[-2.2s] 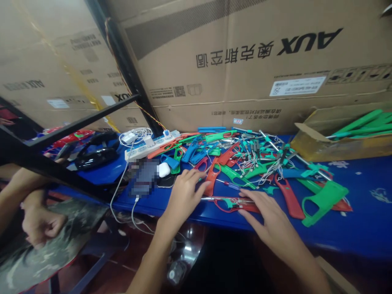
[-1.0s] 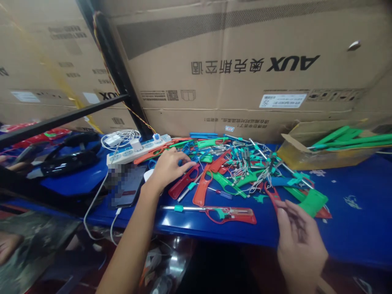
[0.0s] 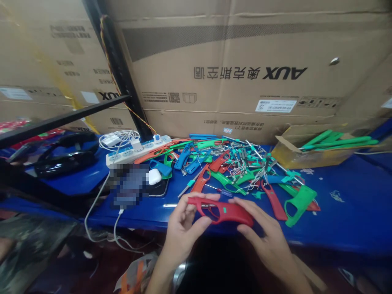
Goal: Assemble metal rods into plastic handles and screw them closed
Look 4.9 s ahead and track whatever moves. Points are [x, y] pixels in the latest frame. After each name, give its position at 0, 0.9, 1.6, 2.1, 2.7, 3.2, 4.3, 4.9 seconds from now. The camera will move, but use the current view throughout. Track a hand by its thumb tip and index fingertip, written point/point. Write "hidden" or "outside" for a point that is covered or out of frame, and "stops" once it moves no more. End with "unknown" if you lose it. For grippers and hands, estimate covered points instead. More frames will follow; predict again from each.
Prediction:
left hand: [211, 219]/[206, 200] [205, 210]/[211, 201] [206, 209]/[212, 204] [206, 209]/[210, 205] [206, 210]/[212, 205] [212, 210]/[213, 209] [218, 214]/[218, 203] [219, 215]/[220, 203]
right hand: [237, 224]/[233, 200] [245, 215]/[236, 202] [245, 215]/[237, 203] [244, 214]/[236, 202] [242, 213]/[235, 204] [238, 222]/[229, 211] [234, 215]/[229, 201] [234, 215]/[231, 203]

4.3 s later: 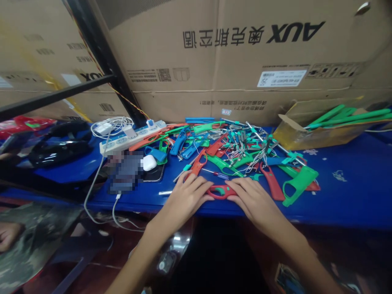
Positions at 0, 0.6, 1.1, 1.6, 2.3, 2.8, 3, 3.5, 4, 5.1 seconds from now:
dark red handle shell: [224, 191] [226, 192] [227, 191] [262, 162] [249, 173] [253, 172] stops
orange-red handle shell: [214, 148] [214, 148] [214, 148] [220, 142] [207, 167] [230, 179] [234, 184] [233, 189] [231, 191] [229, 191]
left hand: [214, 197]/[213, 186] [215, 197]/[215, 186] [214, 196]/[215, 185] [224, 145]/[219, 142] [211, 168]/[206, 166] [235, 185]/[225, 185] [211, 182]/[209, 168] [206, 189]/[207, 172] [206, 189]/[212, 183] [205, 189]/[211, 185]
right hand: [229, 196]/[225, 183] [230, 197]/[227, 186] [230, 197]/[228, 185] [264, 176]/[262, 171] [247, 176]/[250, 170] [239, 193]/[236, 176] [249, 194]/[243, 179] [248, 198]/[242, 186] [248, 198]/[240, 186] [246, 196]/[238, 185]

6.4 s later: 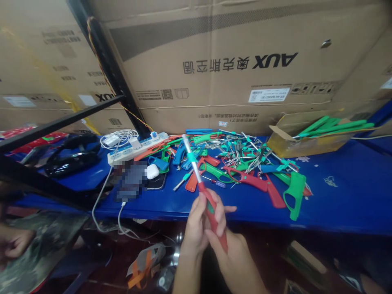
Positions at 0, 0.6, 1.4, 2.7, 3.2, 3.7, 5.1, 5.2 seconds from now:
red lighter body with metal rod: [207, 200] [224, 219] [223, 226] [184, 164] [186, 167] [190, 169] [197, 163] [198, 163]
orange-red handle shell: [213, 209] [225, 237] [224, 233] [187, 172] [190, 177] [194, 180] [200, 173] [200, 173]
left hand: [204, 191]/[217, 203] [229, 210]/[237, 223] [232, 233]/[230, 212] [197, 169]/[193, 179] [196, 171]/[195, 177] [196, 170]/[200, 181] [196, 173]/[203, 190] [196, 173]/[203, 190]
right hand: [211, 227]/[206, 219] [274, 180]/[247, 169] [219, 213]/[208, 220] [334, 185]/[340, 188] unknown

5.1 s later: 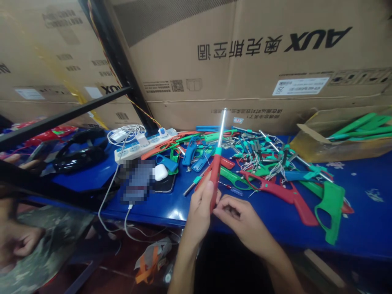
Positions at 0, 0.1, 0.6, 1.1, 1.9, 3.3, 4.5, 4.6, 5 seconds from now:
red lighter body with metal rod: [216, 170] [216, 170] [213, 170] [208, 168] [196, 173] [201, 174] stops
orange-red handle shell: [216, 180] [216, 180] [214, 180] [211, 179] [202, 185] [205, 185] stops
small screwdriver with purple handle: [232, 189] [232, 189] [232, 189] [232, 189] [231, 188] [243, 198] [237, 195] [237, 192] [239, 196]
left hand: [212, 180]/[219, 199] [212, 180]/[219, 199] [210, 180]/[221, 182] [211, 179]/[217, 178] [203, 173]/[206, 183] [200, 175]/[209, 185] [197, 174]/[205, 176] stops
right hand: [214, 209]/[218, 218] [214, 209]/[218, 217] [216, 205]/[218, 215] [217, 203]/[216, 209] [233, 195]/[234, 188] [260, 192]/[258, 192] [254, 189]/[252, 178] [253, 190]/[253, 176] [251, 192]/[253, 180]

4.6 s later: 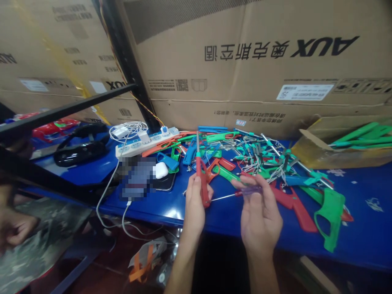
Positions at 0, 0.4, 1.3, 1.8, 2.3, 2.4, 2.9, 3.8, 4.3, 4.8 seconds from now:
small screwdriver with purple handle: [238, 194] [242, 197] [252, 203] [252, 198] [251, 192] [254, 196] [253, 197] [247, 196] [248, 200] [250, 204]
left hand: [199, 173]/[206, 176] [201, 174]/[208, 178] [206, 175]/[210, 170] [204, 175]/[206, 170] stops
right hand: [254, 192]/[254, 178] [251, 194]/[254, 182] [252, 195]/[254, 187] [253, 194]/[253, 180] [251, 195]/[251, 181] [248, 197]/[250, 188] [250, 197]/[248, 185] [250, 195]/[249, 180] [246, 199]/[250, 184] [244, 201]/[246, 194]

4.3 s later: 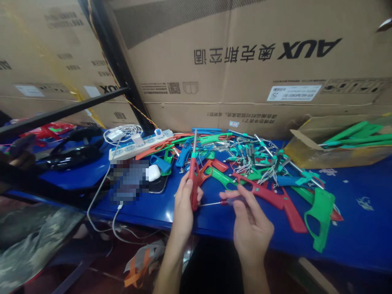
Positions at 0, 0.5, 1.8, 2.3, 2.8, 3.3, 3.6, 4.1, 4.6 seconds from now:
red lighter body with metal rod: [193, 173] [193, 173] [193, 173] [190, 171] [192, 171] [233, 182] [251, 184] [246, 190] [252, 190]
orange-red handle shell: [195, 184] [195, 184] [195, 183] [194, 183] [197, 183] [239, 193] [258, 194] [254, 198] [259, 199]
left hand: [192, 177]/[196, 171] [191, 177]/[195, 172] [189, 178]/[196, 172] [188, 176]/[193, 171] [196, 180]/[195, 170] [234, 216]/[230, 184] [225, 200]/[229, 199] [226, 200]/[232, 204] [226, 200]/[233, 205]
right hand: [234, 201]/[237, 186] [232, 203]/[233, 196] [225, 201]/[232, 199] [235, 196]/[241, 194] [227, 200]/[222, 199] [235, 200]/[232, 190] [253, 196]/[254, 195] [248, 197]/[250, 202] [250, 196]/[251, 203]

